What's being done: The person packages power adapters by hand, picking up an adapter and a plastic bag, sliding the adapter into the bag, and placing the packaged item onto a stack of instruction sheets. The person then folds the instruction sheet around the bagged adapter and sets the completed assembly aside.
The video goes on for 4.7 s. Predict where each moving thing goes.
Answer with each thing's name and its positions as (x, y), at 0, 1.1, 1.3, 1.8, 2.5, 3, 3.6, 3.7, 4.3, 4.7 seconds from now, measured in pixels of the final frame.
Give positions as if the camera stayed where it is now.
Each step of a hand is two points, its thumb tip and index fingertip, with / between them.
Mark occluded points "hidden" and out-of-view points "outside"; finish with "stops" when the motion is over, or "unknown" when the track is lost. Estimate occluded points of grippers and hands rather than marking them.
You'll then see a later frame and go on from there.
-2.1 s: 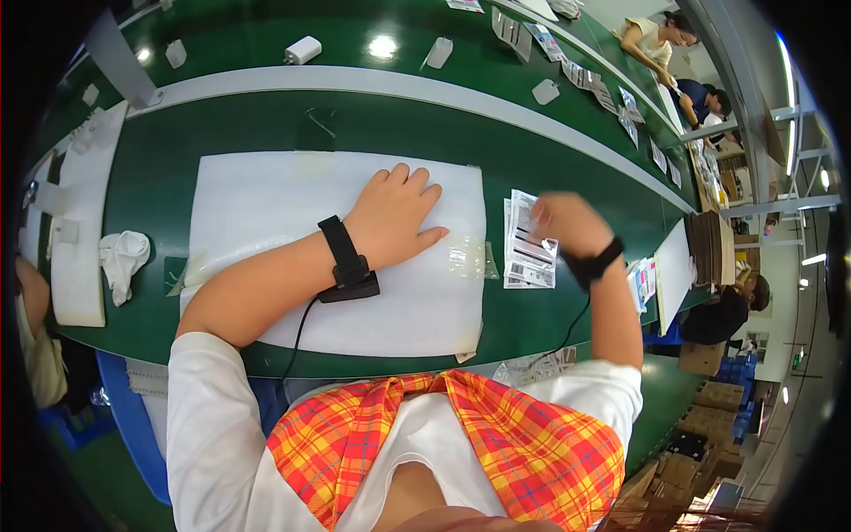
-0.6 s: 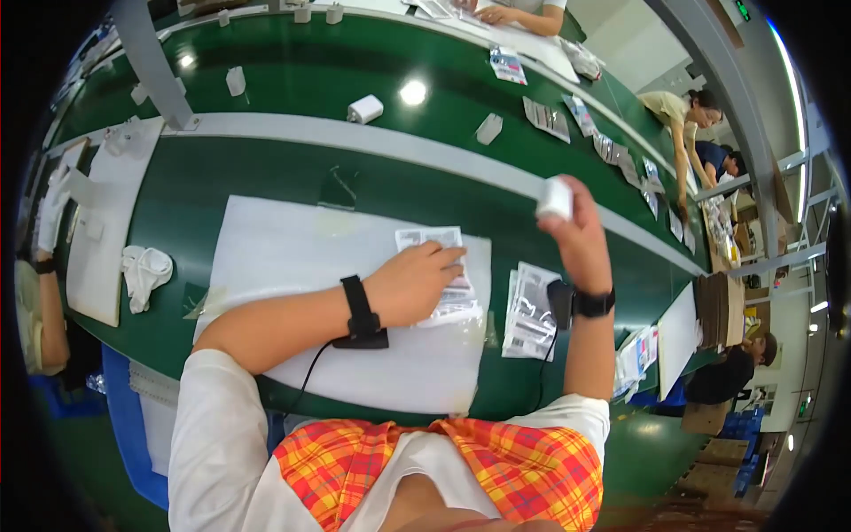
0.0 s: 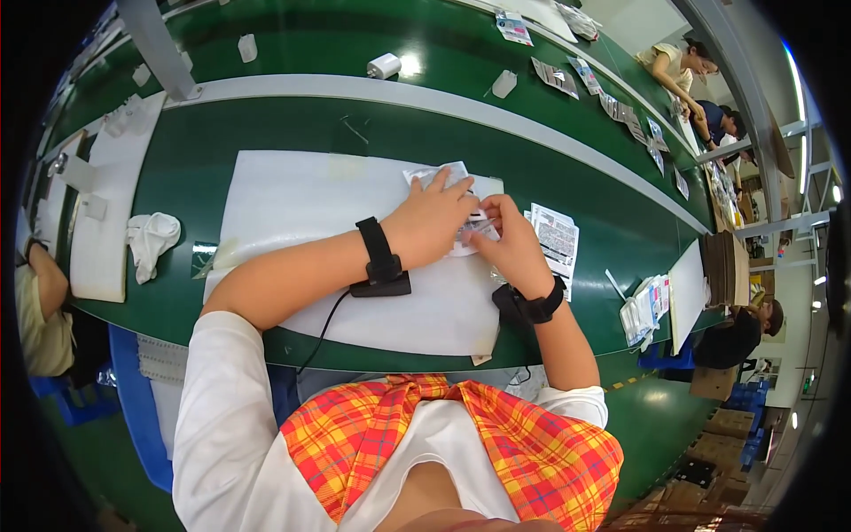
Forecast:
white power adapter: (504, 84) (504, 84) (504, 84) (504, 84) (504, 84) (504, 84) (504, 84) (504, 84) (504, 84) (565, 109)
printed plastic bag: (449, 203) (469, 212) (470, 211) (475, 211) (478, 215) (512, 151) (605, 102) stops
printed plastic bag: (556, 246) (556, 246) (556, 246) (556, 246) (556, 246) (556, 246) (570, 251) (564, 237) (460, 196) (451, 198)
left hand: (450, 221)/(467, 189) (445, 217)/(439, 218) (442, 231)/(454, 222) (440, 236)/(464, 224) (444, 244)/(448, 226) (450, 220)/(449, 199) (448, 211)/(451, 196) (457, 209)/(463, 191) (431, 241)/(453, 211) (436, 240)/(458, 214)
right hand: (469, 234)/(482, 210) (505, 239)/(498, 226) (466, 258)/(460, 246) (461, 255)/(461, 250) (566, 294)/(575, 275) (526, 140)/(524, 134) (546, 274)/(550, 260) (538, 263)/(539, 249) (507, 308)/(480, 287) (568, 104)/(582, 103)

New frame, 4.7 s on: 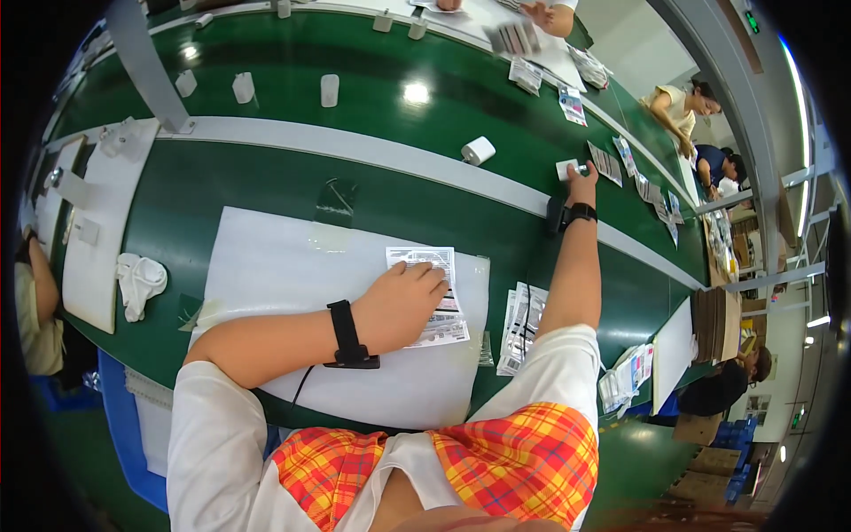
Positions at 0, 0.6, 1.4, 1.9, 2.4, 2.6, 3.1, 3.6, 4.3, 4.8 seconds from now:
white power adapter: (568, 169) (442, 340) (449, 312) (454, 300) hidden hidden hidden hidden hidden hidden
printed plastic bag: (429, 295) (418, 292) (455, 317) (474, 293) (444, 329) (448, 321) (460, 320) (459, 335) (482, 284) (571, 165)
left hand: (419, 310)/(443, 284) (439, 297)/(457, 266) (465, 277)/(466, 249) (452, 237)/(452, 239) (432, 295)/(448, 292) (432, 308)/(451, 299) (429, 303)/(455, 293) (438, 318)/(454, 301) (431, 300)/(433, 277) (428, 288)/(430, 266)
right hand: (572, 161)/(587, 158) (444, 330)/(466, 292) (525, 271)/(507, 273) (498, 272)/(482, 276) (487, 330)/(460, 314) (451, 333)/(440, 323) (447, 321)/(445, 316) (599, 432)/(605, 426) (503, 258)/(509, 253) (552, 308)/(555, 290)

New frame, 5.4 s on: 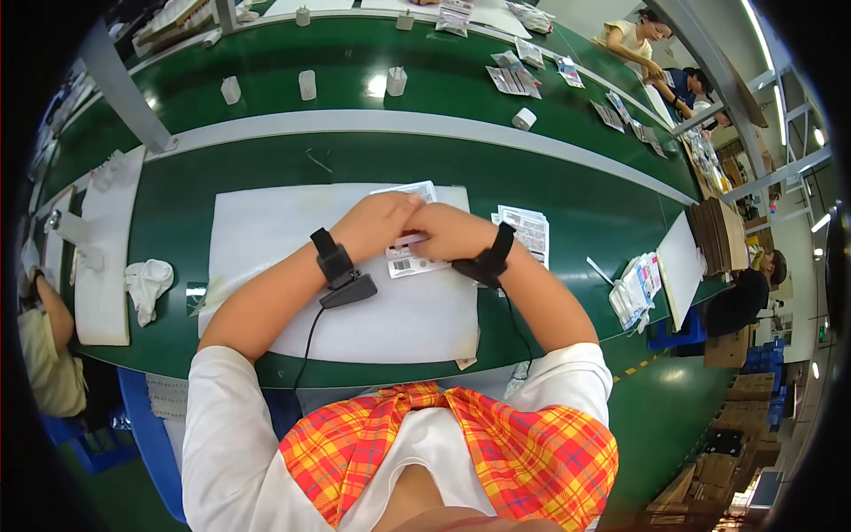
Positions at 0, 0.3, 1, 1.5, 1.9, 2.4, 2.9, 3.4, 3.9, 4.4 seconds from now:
white power adapter: (524, 118) (524, 118) (519, 117) (436, 237) (440, 230) (413, 203) (412, 196) hidden hidden hidden
printed plastic bag: (412, 233) (420, 227) (415, 225) (412, 230) (426, 219) (420, 192) (443, 170) (457, 203) (435, 217) (435, 225)
left hand: (415, 226)/(424, 203) (404, 260)/(424, 220) (409, 247)/(421, 224) (415, 235)/(434, 214) (422, 232)/(431, 200) (403, 197)/(409, 163) (423, 177)/(424, 166) (415, 205)/(422, 194) (409, 246)/(427, 228) (407, 248)/(426, 229)
right hand: (419, 251)/(400, 240) (469, 322)/(438, 315) (511, 122)/(514, 104) (452, 258)/(452, 201) (435, 239)/(443, 216) (442, 189)/(444, 184) (470, 176)/(464, 179) (475, 210)/(463, 205) (424, 267)/(425, 261) (486, 276)/(485, 275)

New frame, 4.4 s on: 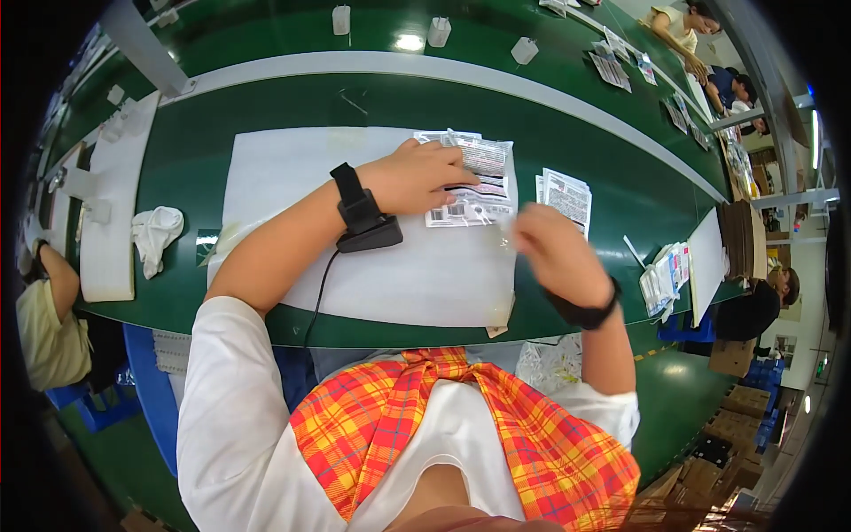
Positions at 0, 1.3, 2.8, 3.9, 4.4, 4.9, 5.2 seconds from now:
white power adapter: (524, 51) (524, 51) (590, 61) (488, 188) (480, 182) (472, 176) hidden
printed plastic bag: (479, 182) hidden (675, 145) stops
printed plastic bag: (447, 190) (465, 185) (466, 182) (482, 165) (516, 165) (505, 149) (531, 148)
left hand: (449, 203)/(472, 185) (449, 167)/(464, 162) (457, 205)/(463, 189) (476, 195)/(489, 155) (494, 169)/(505, 136) (490, 132)/(490, 140) (484, 151)/(489, 157)
right hand: (533, 244)/(531, 243) (599, 108)/(599, 102) (593, 67)/(598, 55) (477, 208)/(498, 172) (525, 173)/(522, 156) (516, 171)/(507, 183) (540, 172)/(527, 173)

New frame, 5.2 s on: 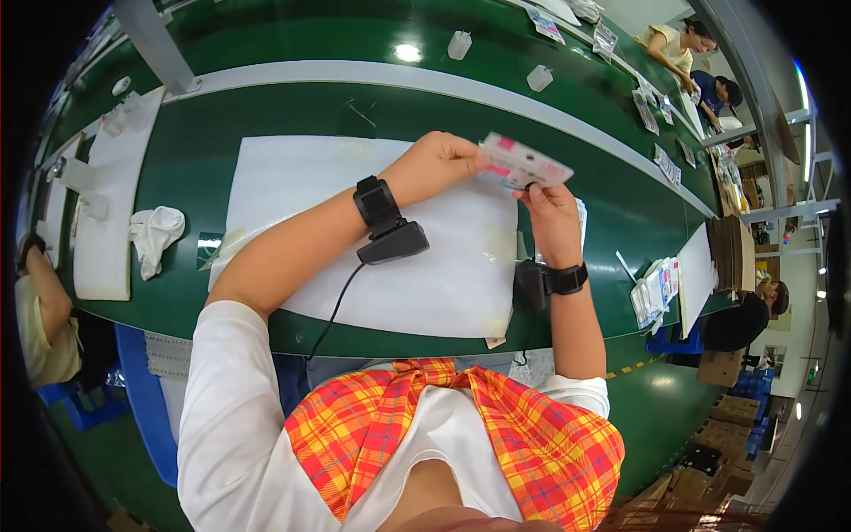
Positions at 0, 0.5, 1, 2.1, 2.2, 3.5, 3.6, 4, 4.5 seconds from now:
white power adapter: (540, 78) (540, 78) (540, 78) (540, 78) (540, 78) (540, 78) (540, 78) (585, 61) (511, 175)
printed plastic bag: (523, 164) (492, 205) (485, 215) (630, 109) stops
printed plastic bag: (560, 229) (560, 229) (560, 229) (560, 229) (560, 229) (457, 219) (463, 221) (469, 223) (471, 213)
left hand: (479, 166)/(483, 172) (459, 229)/(476, 225) (455, 235)/(472, 220) (469, 229)/(469, 199) (467, 228)/(466, 198) (450, 239)/(471, 210) (457, 238)/(476, 210) (466, 235)/(493, 212) (465, 226)/(489, 202)
right hand: (531, 186)/(519, 187) (475, 253)/(467, 245) (549, 281)/(551, 280) (627, 147)/(625, 142) (619, 151)/(618, 146) (558, 176)/(546, 171) (596, 108)/(599, 95) (598, 90)/(594, 79) (502, 211)/(516, 175)

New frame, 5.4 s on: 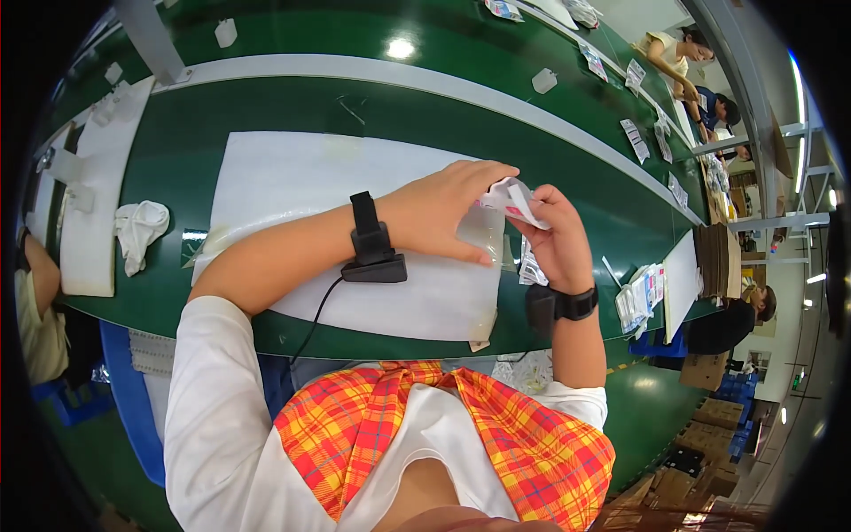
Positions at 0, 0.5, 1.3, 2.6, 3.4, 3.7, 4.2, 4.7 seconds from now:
printed plastic bag: (515, 202) (499, 184) (477, 206) (493, 204) (543, 28) stops
printed plastic bag: (533, 263) (533, 263) (533, 263) (533, 263) (533, 263) (555, 243) (457, 210) (459, 180)
left hand: (493, 235)/(511, 179) (479, 170)/(479, 175) (443, 232)/(460, 223) (455, 229)/(465, 212) (436, 201)/(436, 192) (440, 197)/(441, 189) (471, 171)/(481, 162) (441, 215)/(456, 187)
right hand: (529, 200)/(522, 189) (504, 209)/(488, 214) (458, 255)/(458, 245) (508, 221)/(520, 213) (552, 232)/(552, 221) (541, 267)/(548, 254) (454, 205)/(446, 182) (468, 285)/(451, 245)

